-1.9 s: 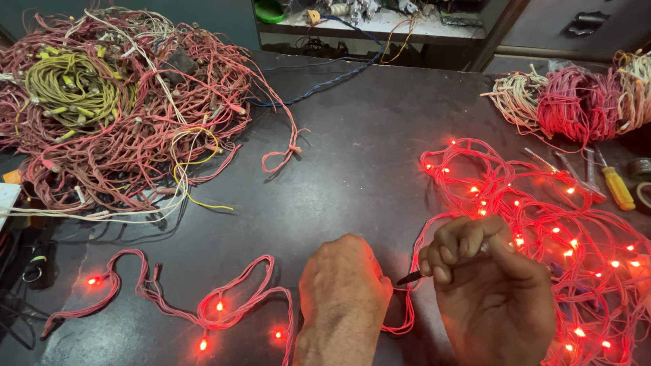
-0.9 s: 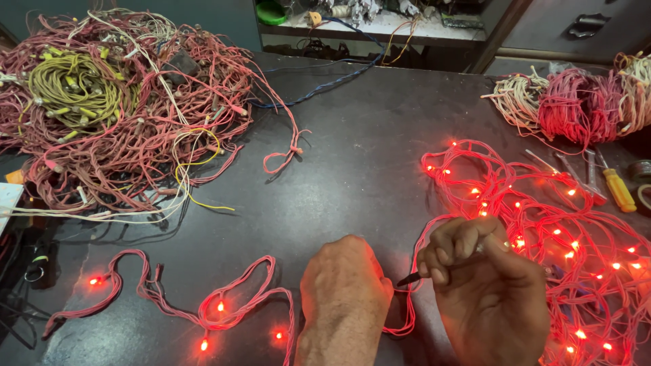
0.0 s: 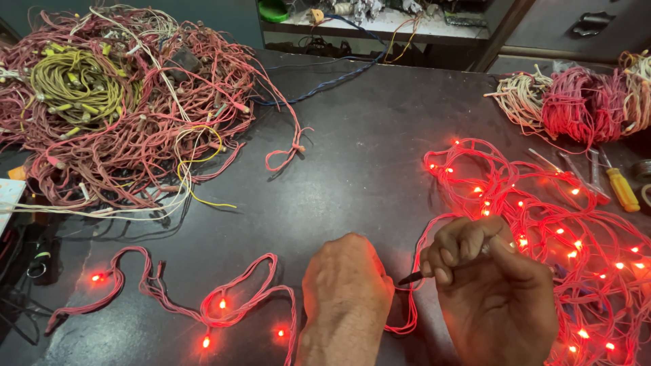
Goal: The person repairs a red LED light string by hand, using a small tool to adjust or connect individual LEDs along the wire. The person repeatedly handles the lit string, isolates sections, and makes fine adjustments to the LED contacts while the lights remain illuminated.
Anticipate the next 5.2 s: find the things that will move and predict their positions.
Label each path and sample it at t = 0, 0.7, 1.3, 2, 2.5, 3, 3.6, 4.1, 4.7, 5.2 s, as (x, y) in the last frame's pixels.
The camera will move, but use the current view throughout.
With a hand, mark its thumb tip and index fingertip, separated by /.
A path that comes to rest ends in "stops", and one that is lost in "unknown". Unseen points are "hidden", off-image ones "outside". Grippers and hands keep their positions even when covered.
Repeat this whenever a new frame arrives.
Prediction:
left hand: (375, 277)/(369, 278) (377, 281)/(370, 278) (375, 280)/(370, 281) (375, 279)/(371, 276) (374, 280)/(371, 278) (379, 283)/(372, 278) (374, 285)/(373, 292) (375, 283)/(371, 283) stops
right hand: (507, 247)/(477, 260) (510, 249)/(477, 258) (505, 253)/(475, 260) (514, 249)/(483, 258) (509, 250)/(478, 259) (503, 243)/(472, 252) (508, 228)/(473, 236) (520, 236)/(484, 249) (509, 239)/(475, 250) (509, 242)/(477, 252)

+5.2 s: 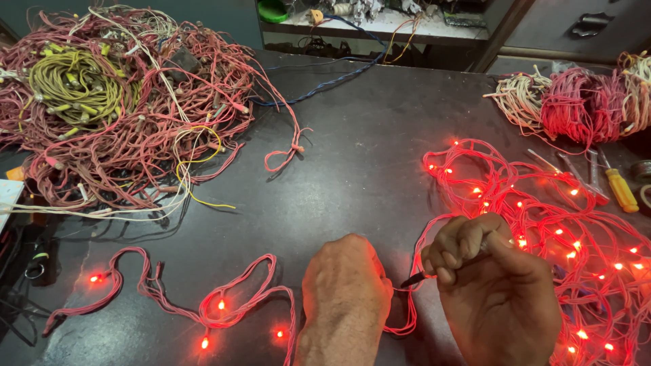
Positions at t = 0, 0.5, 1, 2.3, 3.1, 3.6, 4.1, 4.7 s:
lit red LED light string: (500, 205) (501, 205) (502, 205) (504, 205) (513, 218) (519, 220) (518, 212) (520, 205)
clear-handled tester screwdriver: (442, 264) (443, 264) (442, 266) (460, 260) (605, 242) (582, 326) hidden hidden
left hand: (375, 284)/(371, 281) (374, 285)/(372, 282) (377, 285)/(373, 282) (383, 284)/(370, 279) (397, 288)/(395, 284) (397, 295)/(390, 281) (367, 307)/(357, 296) (407, 231)/(395, 224)
right hand: (508, 243)/(476, 253) (508, 244)/(478, 256) (499, 243)/(471, 254) (541, 230)/(503, 245) outside/(632, 202) (579, 201)/(569, 198) (467, 252)/(477, 250) (458, 249)/(455, 238)

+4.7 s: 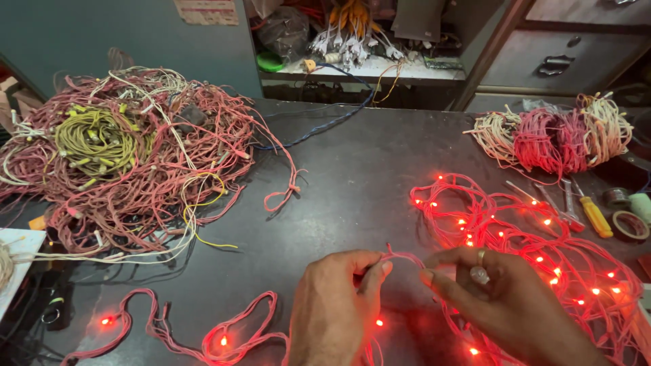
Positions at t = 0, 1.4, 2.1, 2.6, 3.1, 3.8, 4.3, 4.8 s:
lit red LED light string: (484, 242) (482, 229) (485, 241) (483, 236) (487, 248) (479, 248) (485, 237) (495, 229)
left hand: (388, 269)/(379, 262) (416, 274)/(412, 262) (401, 258)/(399, 247) (373, 344)/(369, 320) (376, 343)/(370, 327) (376, 297)/(377, 277) (406, 279)/(407, 269) (413, 265)/(413, 259)
right hand: (437, 282)/(435, 271) (455, 270)/(450, 252) (451, 274)/(445, 264) (458, 264)/(458, 256) (410, 329)/(406, 312) (414, 314)/(410, 304) (423, 296)/(420, 279) (441, 283)/(444, 269)

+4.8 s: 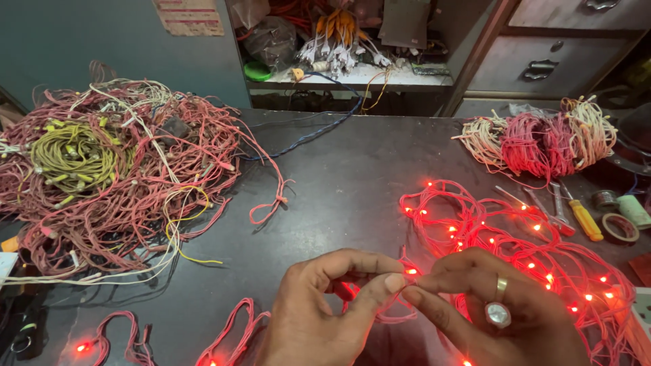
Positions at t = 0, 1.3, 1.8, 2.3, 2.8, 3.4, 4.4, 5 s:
lit red LED light string: (478, 242) (489, 261) (489, 261) (495, 252) (496, 251) (496, 251) (494, 251) (495, 245)
clear-handled tester screwdriver: hidden (543, 287) (537, 286) (556, 266) (547, 267) (537, 269) (527, 267) (526, 270)
left hand: (395, 282)/(395, 275) (429, 299)/(429, 291) (430, 299)/(430, 291) (433, 299)/(424, 294) (435, 296)/(424, 290) (436, 294)/(431, 290) (431, 295)/(424, 294) (436, 297)/(428, 294)
right hand: (425, 300)/(428, 286) outside outside outside/(643, 236) (649, 239)/(625, 240) (639, 237)/(614, 244) (618, 234)/(600, 241) (615, 234)/(598, 242)

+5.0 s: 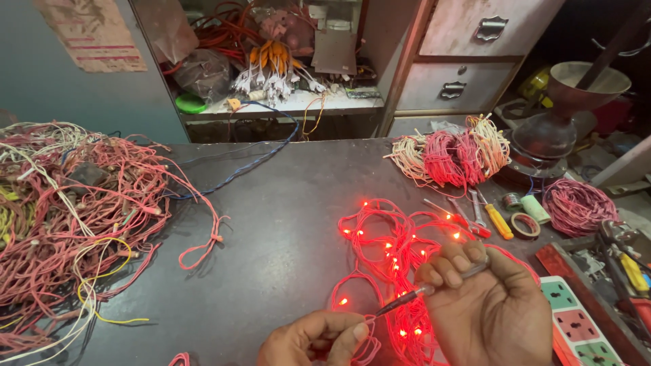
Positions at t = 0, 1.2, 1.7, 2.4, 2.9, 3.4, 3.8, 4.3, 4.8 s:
clear-handled tester screwdriver: (430, 288) (414, 291) (426, 290) (424, 284) (423, 287) (424, 288) (431, 288) (448, 294) (452, 293)
left hand: (362, 324)/(357, 321) (350, 324)/(344, 320) (362, 335)/(357, 320) (358, 323)/(354, 319) (351, 328)/(349, 322) (353, 332)/(351, 323) (356, 331)/(349, 327) (367, 336)/(362, 330) (375, 337)/(372, 327)
right hand: (492, 246)/(481, 255) (475, 254)/(465, 258) (481, 250)/(477, 256) (486, 244)/(469, 246) (485, 245)/(469, 248) (487, 249)/(469, 247) (492, 246)/(482, 250) (518, 253)/(518, 261) (515, 248)/(517, 257)

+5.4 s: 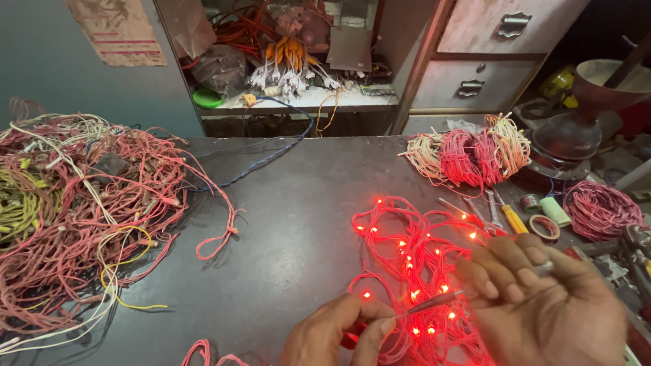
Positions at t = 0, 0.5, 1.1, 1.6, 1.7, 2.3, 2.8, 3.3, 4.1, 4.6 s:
lit red LED light string: (424, 265) (418, 266) (420, 266) (421, 267) (421, 266) (421, 267) (414, 263) (415, 273) (411, 273) (412, 268)
clear-handled tester screwdriver: (472, 291) (477, 292) (475, 291) (501, 286) (495, 289) (481, 293) hidden hidden hidden hidden
left hand: (385, 323)/(382, 315) (387, 325)/(384, 318) (391, 322)/(388, 319) (360, 319)/(364, 317) (359, 322)/(365, 314) (341, 317)/(347, 316) (284, 319)/(283, 324) (265, 340)/(262, 339) (321, 317)/(324, 307) (347, 322)/(348, 303)
right hand: (546, 249)/(545, 264) (558, 252)/(550, 253) (548, 251)/(548, 261) (590, 248)/(587, 260) (585, 251)/(580, 262) (596, 252)/(572, 279) (413, 301)/(405, 298) (363, 336)/(373, 323) (380, 327)/(374, 309) (382, 313)/(375, 294)

